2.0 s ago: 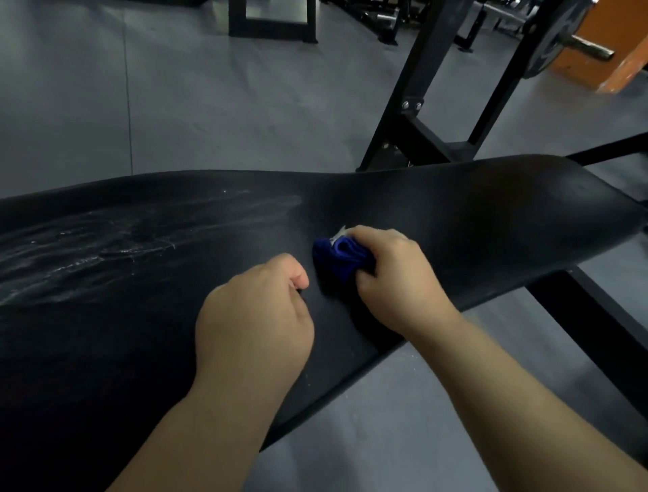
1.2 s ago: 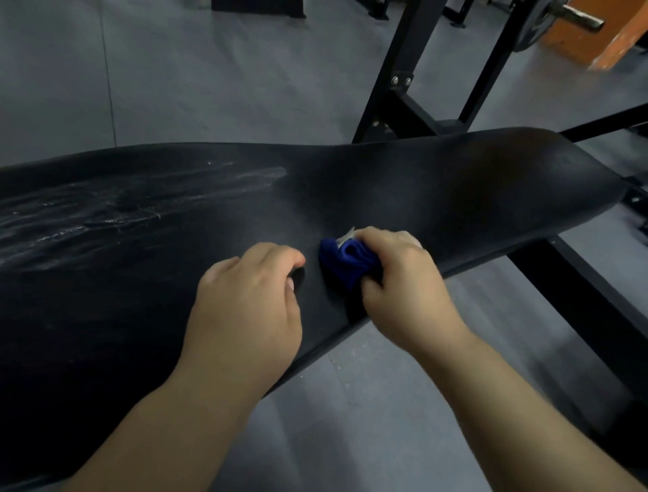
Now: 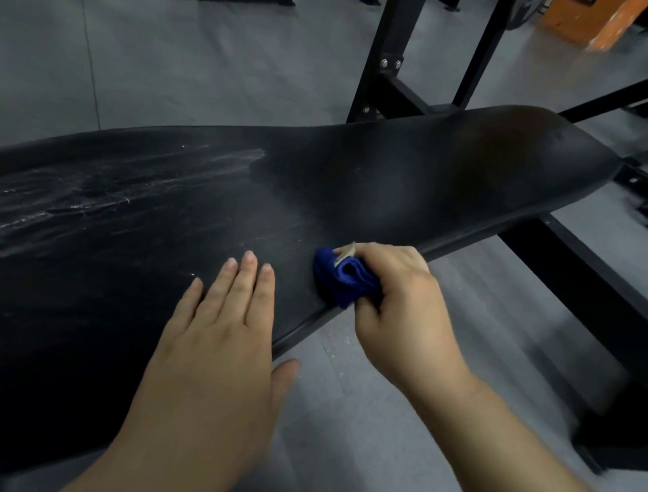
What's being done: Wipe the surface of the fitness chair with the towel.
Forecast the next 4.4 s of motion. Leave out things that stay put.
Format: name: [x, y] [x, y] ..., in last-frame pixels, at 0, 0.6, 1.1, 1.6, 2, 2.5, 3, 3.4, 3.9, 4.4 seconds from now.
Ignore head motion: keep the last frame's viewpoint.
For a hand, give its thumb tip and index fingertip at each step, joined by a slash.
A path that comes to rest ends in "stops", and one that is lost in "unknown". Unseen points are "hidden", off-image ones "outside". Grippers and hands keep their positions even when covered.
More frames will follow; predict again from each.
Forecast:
blue towel: [344, 277] [392, 266] [407, 265] [410, 275] [417, 272] [400, 282] [379, 305] [373, 308] [355, 329] [378, 297]
left hand: [290, 368]/[252, 286] [299, 344]/[252, 286] [293, 328]/[252, 285] [294, 330]/[251, 281] [295, 332]/[254, 281] [299, 331]/[253, 278] [303, 333]/[253, 275] [311, 339]/[255, 275] [297, 367]/[256, 275] [311, 361]/[267, 260]
right hand: [375, 298]/[341, 262] [407, 294]/[388, 248] [416, 295]/[404, 246] [407, 302]/[414, 265] [409, 291]/[421, 265] [393, 294]/[407, 275] [376, 315]/[393, 293] [362, 324]/[380, 300] [350, 342]/[359, 314] [370, 300]/[377, 277]

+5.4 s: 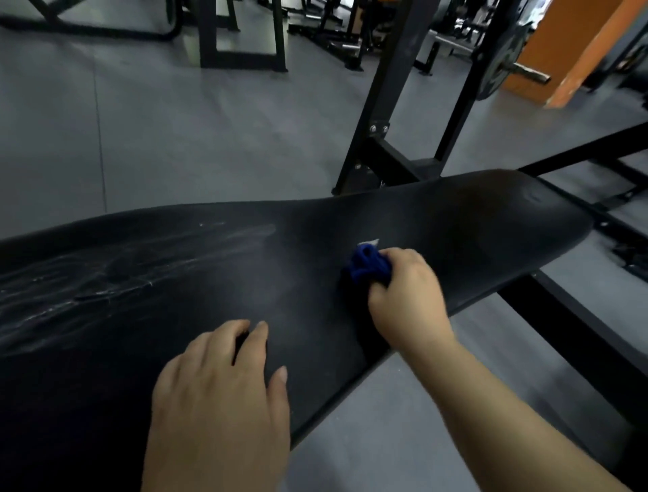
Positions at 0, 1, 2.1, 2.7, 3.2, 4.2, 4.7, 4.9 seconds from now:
blue towel: [369, 265] [416, 262] [320, 199] [262, 189] [265, 190] [266, 194] [267, 190] [240, 190]
left hand: [273, 395]/[253, 348] [293, 375]/[277, 341] [226, 429]/[263, 354] [238, 402]/[233, 347] [179, 270]/[182, 222] [118, 217]/[122, 222] [100, 214]/[111, 228] [97, 220]/[117, 208]
right hand: [380, 281]/[375, 254] [432, 280]/[419, 248] [328, 213]/[328, 196] [280, 198]/[266, 188] [281, 198]/[267, 189] [282, 205]/[272, 188] [279, 201]/[272, 182] [249, 200]/[247, 184]

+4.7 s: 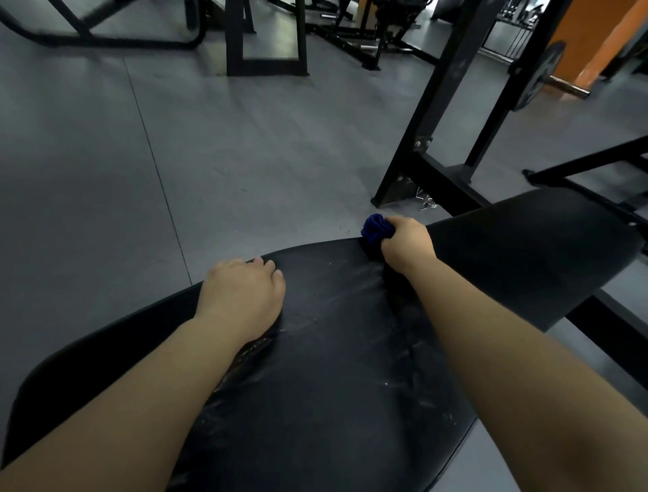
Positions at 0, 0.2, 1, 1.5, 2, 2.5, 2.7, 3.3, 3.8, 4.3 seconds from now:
blue towel: [377, 229] [353, 230] [364, 240] [381, 253] [360, 276] [368, 307] [417, 300] [396, 345] [430, 352] [449, 356]
left hand: [275, 266]/[267, 271] [275, 272]/[272, 255] [280, 278]/[269, 264] [279, 278]/[269, 262] [280, 278]/[266, 264] [281, 276]/[266, 274] [280, 279]/[267, 260] [297, 290]/[266, 260] [309, 297]/[266, 263] [382, 408]/[365, 379]
right hand: [391, 240]/[379, 222] [363, 240]/[357, 224] [382, 250]/[364, 233] [399, 264]/[386, 239] [381, 290]/[364, 261] [393, 321]/[370, 289] [438, 319]/[418, 292] [423, 368]/[393, 331] [462, 376]/[431, 339] [475, 383]/[448, 343]

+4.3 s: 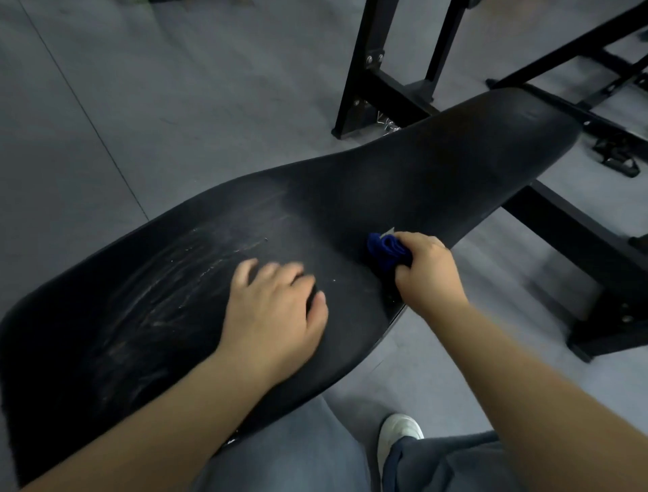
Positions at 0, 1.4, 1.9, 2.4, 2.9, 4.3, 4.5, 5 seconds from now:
blue towel: [388, 250] [402, 284] [418, 261] [446, 236] [420, 257] [467, 255] [458, 258] [419, 315]
left hand: [321, 291]/[312, 276] [328, 293]/[308, 285] [333, 291]/[315, 281] [325, 305]/[300, 314] [355, 298]/[321, 290] [401, 355]/[390, 337] [401, 357]/[390, 347] [400, 366]/[388, 371]
right hand: [410, 267]/[387, 239] [422, 312]/[410, 275] [439, 283]/[424, 252] [464, 254]/[448, 228] [441, 273]/[424, 243] [468, 257]/[475, 247] [452, 272]/[462, 253] [413, 332]/[424, 315]

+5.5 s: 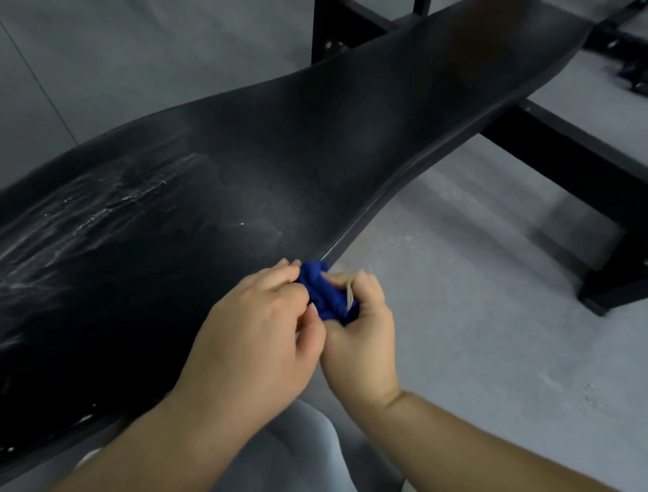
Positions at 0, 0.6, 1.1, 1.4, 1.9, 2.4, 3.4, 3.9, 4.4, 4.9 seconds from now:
blue towel: [326, 291] [303, 324] [308, 318] [291, 280] [287, 284] [267, 256] [273, 210] [249, 203] [219, 202] [156, 227]
left hand: [310, 314]/[297, 335] [235, 302]/[218, 331] [219, 286]/[206, 313] [219, 285]/[207, 310] [214, 290]/[204, 317] [108, 260]/[121, 259] [127, 287]/[112, 291] [127, 272]/[127, 275] [145, 294]/[151, 278] [81, 297]/[57, 304]
right hand: [320, 315]/[318, 299] [304, 323]/[301, 310] [315, 327]/[314, 319] [288, 296]/[276, 274] [308, 303]/[286, 272] [294, 276]/[276, 247] [287, 228]/[286, 201] [261, 218]/[257, 189] [233, 217]/[222, 184] [178, 245]/[158, 222]

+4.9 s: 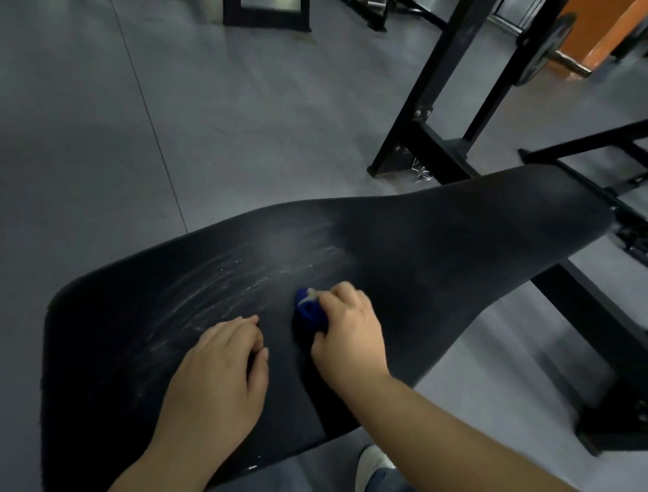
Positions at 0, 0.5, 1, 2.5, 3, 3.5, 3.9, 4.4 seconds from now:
blue towel: [311, 308] [305, 299] [324, 282] [332, 234] [301, 229] [280, 232] [315, 207] [280, 204]
left hand: [267, 361]/[265, 369] [265, 361]/[265, 362] [269, 330]/[266, 341] [223, 290]/[220, 268] [188, 238]/[183, 250] [192, 245]/[188, 244] [190, 243]/[186, 243] [189, 244]/[187, 251]
right hand: [325, 328]/[312, 304] [325, 314]/[308, 292] [343, 293]/[326, 270] [344, 243]/[341, 222] [312, 237]/[307, 211] [292, 238]/[282, 213] [329, 216]/[322, 196] [294, 210]/[280, 204]

